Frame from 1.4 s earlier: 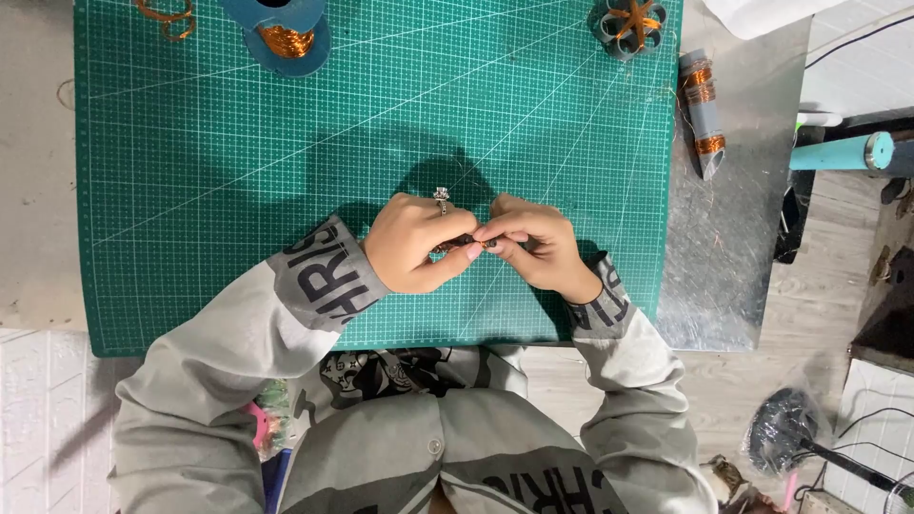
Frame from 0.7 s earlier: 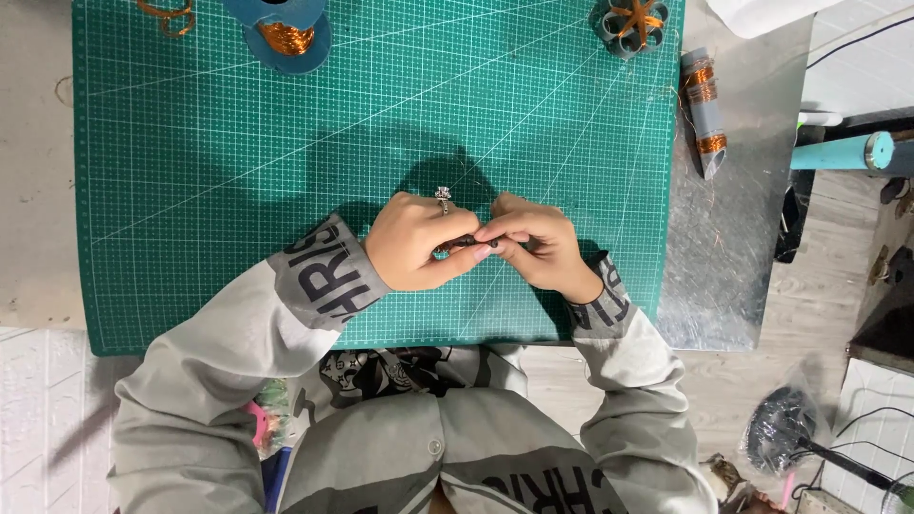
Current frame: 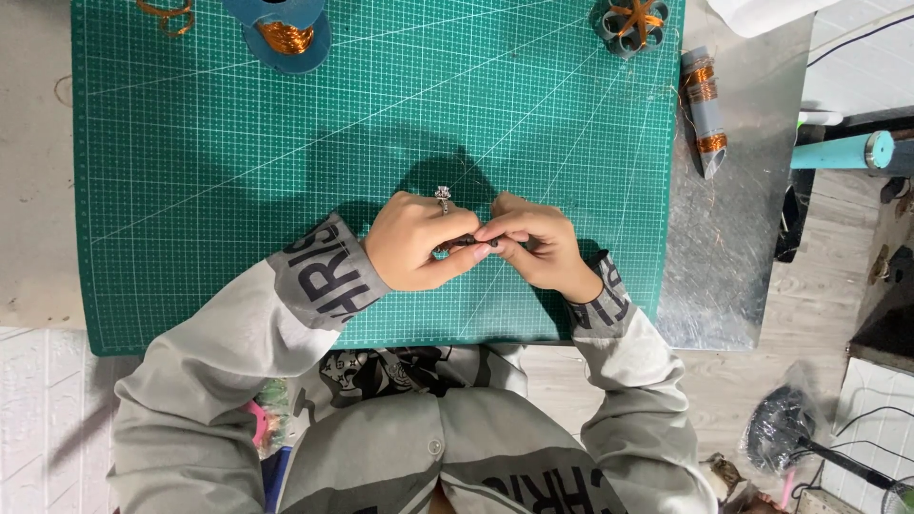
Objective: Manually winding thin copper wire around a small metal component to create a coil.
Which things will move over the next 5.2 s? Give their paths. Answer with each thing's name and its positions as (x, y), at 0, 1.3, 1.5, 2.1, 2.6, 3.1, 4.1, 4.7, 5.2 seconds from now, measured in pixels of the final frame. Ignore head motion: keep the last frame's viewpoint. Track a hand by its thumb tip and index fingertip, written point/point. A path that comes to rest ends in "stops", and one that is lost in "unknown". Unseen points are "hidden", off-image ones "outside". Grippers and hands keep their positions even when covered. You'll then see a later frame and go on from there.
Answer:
copper-wound metal armature: (456, 244) (455, 235) (455, 236) (467, 246) (427, 237) (420, 226) (408, 217) (412, 216) (447, 218)
left hand: (482, 245)/(472, 248) (491, 240)/(474, 232) (491, 240)/(473, 236) (488, 251)/(469, 243) (482, 268)/(469, 253) (478, 247)/(465, 238) (469, 219)/(453, 219) (463, 208)/(454, 210) (474, 211)/(455, 219)
right hand: (487, 242)/(476, 235) (487, 233)/(486, 231) (488, 230)/(485, 230) (485, 241)/(483, 239) (480, 241)/(488, 239) (482, 227)/(486, 225) (473, 210)/(481, 217) (469, 213)/(477, 223) (482, 225)/(479, 218)

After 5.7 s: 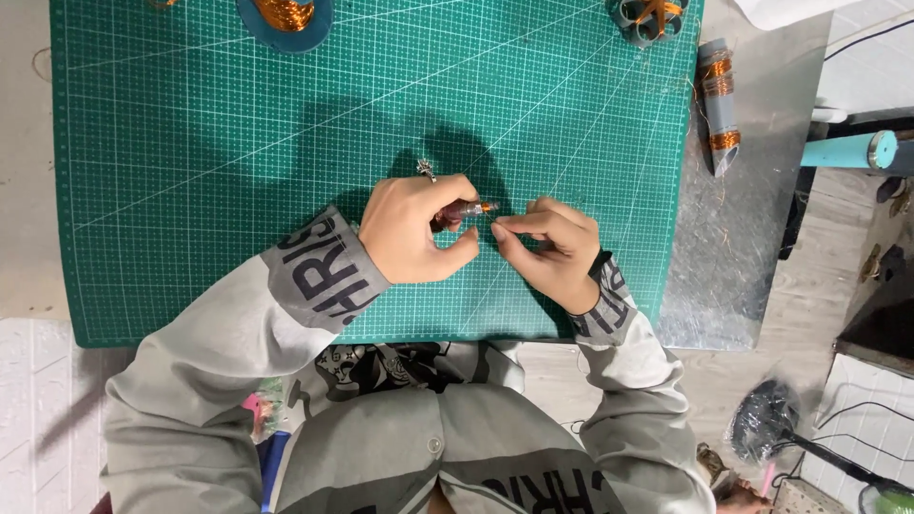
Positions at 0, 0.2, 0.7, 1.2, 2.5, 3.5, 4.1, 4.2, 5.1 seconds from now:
copper-wound metal armature: (450, 213) (452, 213) (454, 219) (453, 218) (455, 233) (458, 238) (407, 216) stops
left hand: (475, 229)/(470, 219) (480, 232)/(475, 217) (486, 208)/(499, 199) (489, 211)/(497, 201) (495, 237)/(475, 239) (496, 248)/(476, 236) (473, 231)/(452, 221) (469, 231)/(448, 221) (450, 206)/(438, 219)
right hand: (495, 225)/(498, 223) (496, 224)/(500, 225) (499, 222)/(505, 220) (500, 222)/(508, 220) (494, 228)/(493, 218) (493, 226)/(494, 214) (477, 214)/(480, 208) (477, 215)/(480, 209) (475, 215)/(471, 215)

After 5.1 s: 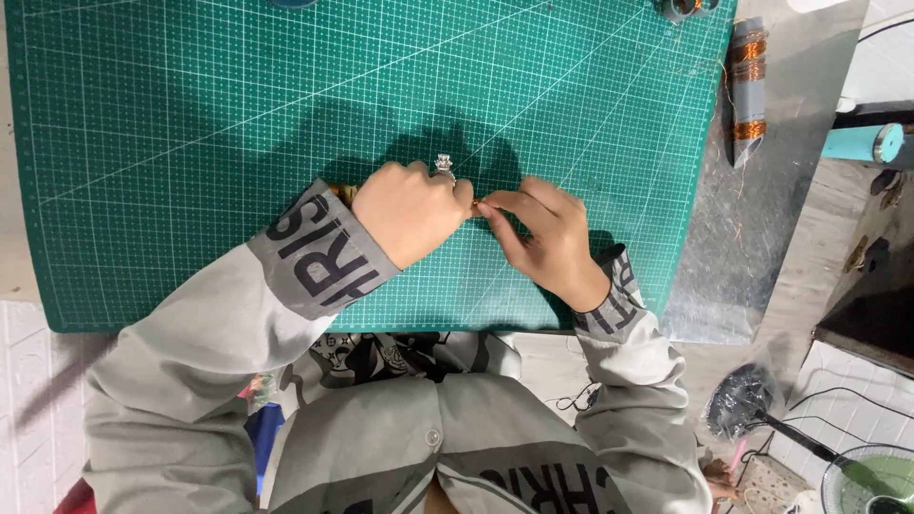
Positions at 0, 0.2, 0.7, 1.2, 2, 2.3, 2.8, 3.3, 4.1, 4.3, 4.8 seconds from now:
copper-wound metal armature: (411, 200) (412, 196) (414, 192) (426, 203) (417, 206) (411, 204) (411, 201) (413, 197) (462, 202) (470, 212) (468, 211)
left hand: (459, 189)/(446, 203) (477, 193)/(446, 199) (487, 197)/(453, 193) (505, 232)/(465, 205) (483, 242)/(457, 223) (479, 231)/(455, 218) (483, 222)/(453, 199) (501, 215)/(456, 192) (504, 234)/(468, 210) (504, 223)/(476, 218) (491, 211)/(492, 207)
right hand: (487, 202)/(483, 201) (495, 208)/(486, 209) (502, 212)/(500, 226) (501, 213)/(522, 233) (491, 223)/(495, 225) (488, 212)/(486, 213) (494, 200)/(489, 194) (497, 208)/(491, 203) (503, 212)/(501, 208) (506, 224)/(507, 220) (506, 212)/(505, 204)

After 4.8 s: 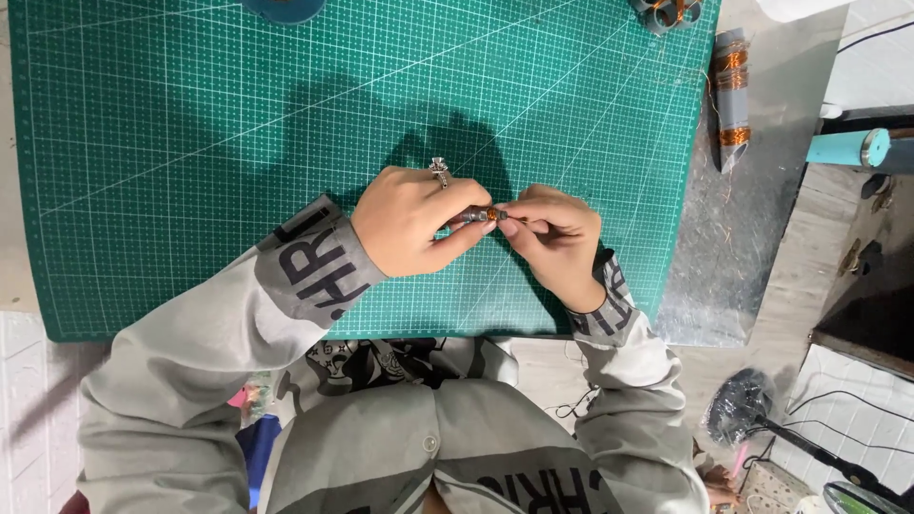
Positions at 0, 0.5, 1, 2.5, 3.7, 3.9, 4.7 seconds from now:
copper-wound metal armature: (460, 217) (467, 214) (468, 213) (467, 212) (454, 194) (453, 194) (457, 218)
left hand: (482, 217)/(483, 213) (489, 216)/(499, 198) (488, 213)/(495, 203) (511, 254)/(494, 198) (484, 193)/(492, 179) (483, 191)/(490, 177) (483, 209)/(482, 212)
right hand: (498, 218)/(496, 210) (502, 219)/(504, 214) (500, 211)/(497, 210) (518, 206)/(519, 194) (525, 196)/(517, 175) (527, 200)/(520, 174) (521, 205)/(507, 196)

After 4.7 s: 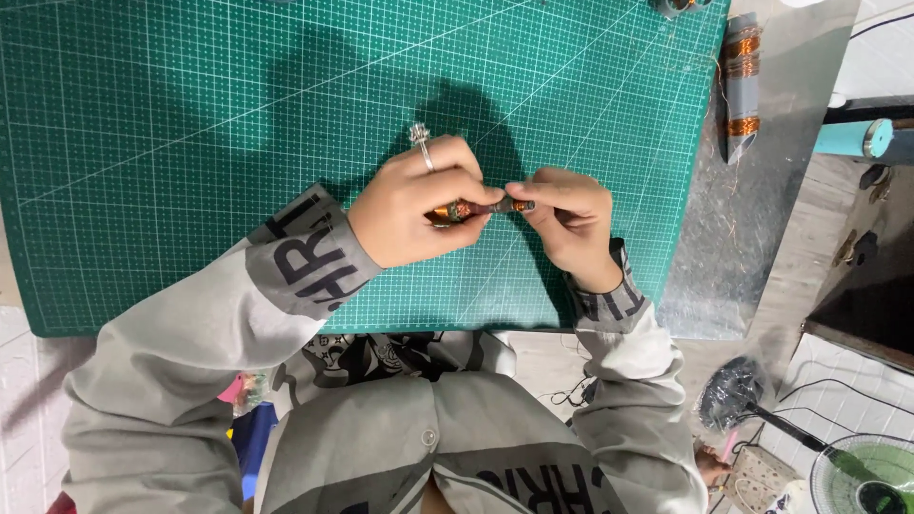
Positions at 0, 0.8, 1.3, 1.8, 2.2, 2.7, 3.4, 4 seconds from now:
copper-wound metal armature: (457, 211) (444, 205) (432, 209) (461, 211) (463, 201) stops
left hand: (485, 202)/(484, 205) (496, 211)/(484, 221) (498, 222)/(478, 231) (495, 217)/(499, 213) (490, 215)/(501, 198) (489, 202)/(524, 200) (491, 201)/(508, 175) (493, 205)/(500, 167)
right hand: (523, 197)/(509, 188) (520, 212)/(507, 188) (518, 223)/(507, 207) (521, 208)/(510, 202) (517, 205)/(511, 194) (524, 196)/(515, 181) (523, 189)/(520, 172) (517, 194)/(518, 177)

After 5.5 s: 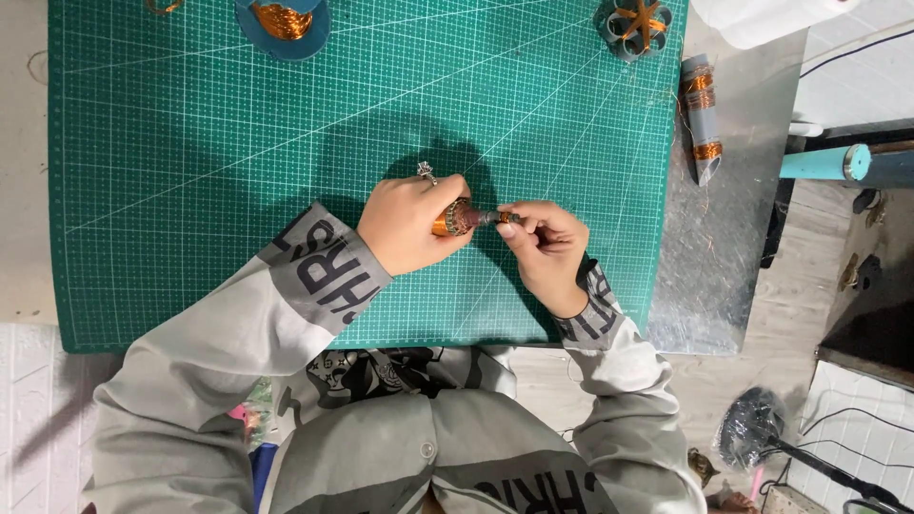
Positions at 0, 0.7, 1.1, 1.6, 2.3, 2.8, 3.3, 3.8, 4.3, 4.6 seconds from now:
copper-wound metal armature: (453, 218) (453, 217) (452, 228) (447, 247) (453, 247) (456, 241) (460, 246) (458, 240) (458, 245) (464, 232)
left hand: (469, 224)/(464, 203) (469, 232)/(466, 204) (450, 256)/(463, 246) (442, 280)/(454, 277) (458, 272)/(482, 269) (485, 270)/(481, 268) (488, 270)/(482, 229) (487, 252)/(481, 206) (489, 275)/(494, 215) (486, 258)/(485, 201)
right hand: (494, 220)/(504, 208) (496, 216)/(503, 208) (503, 213)/(505, 209) (504, 214)/(495, 206) (510, 213)/(500, 208) (518, 217)/(513, 217) (507, 223)/(507, 221) (507, 217)/(505, 214) (495, 230)/(500, 217) (517, 212)/(518, 208)

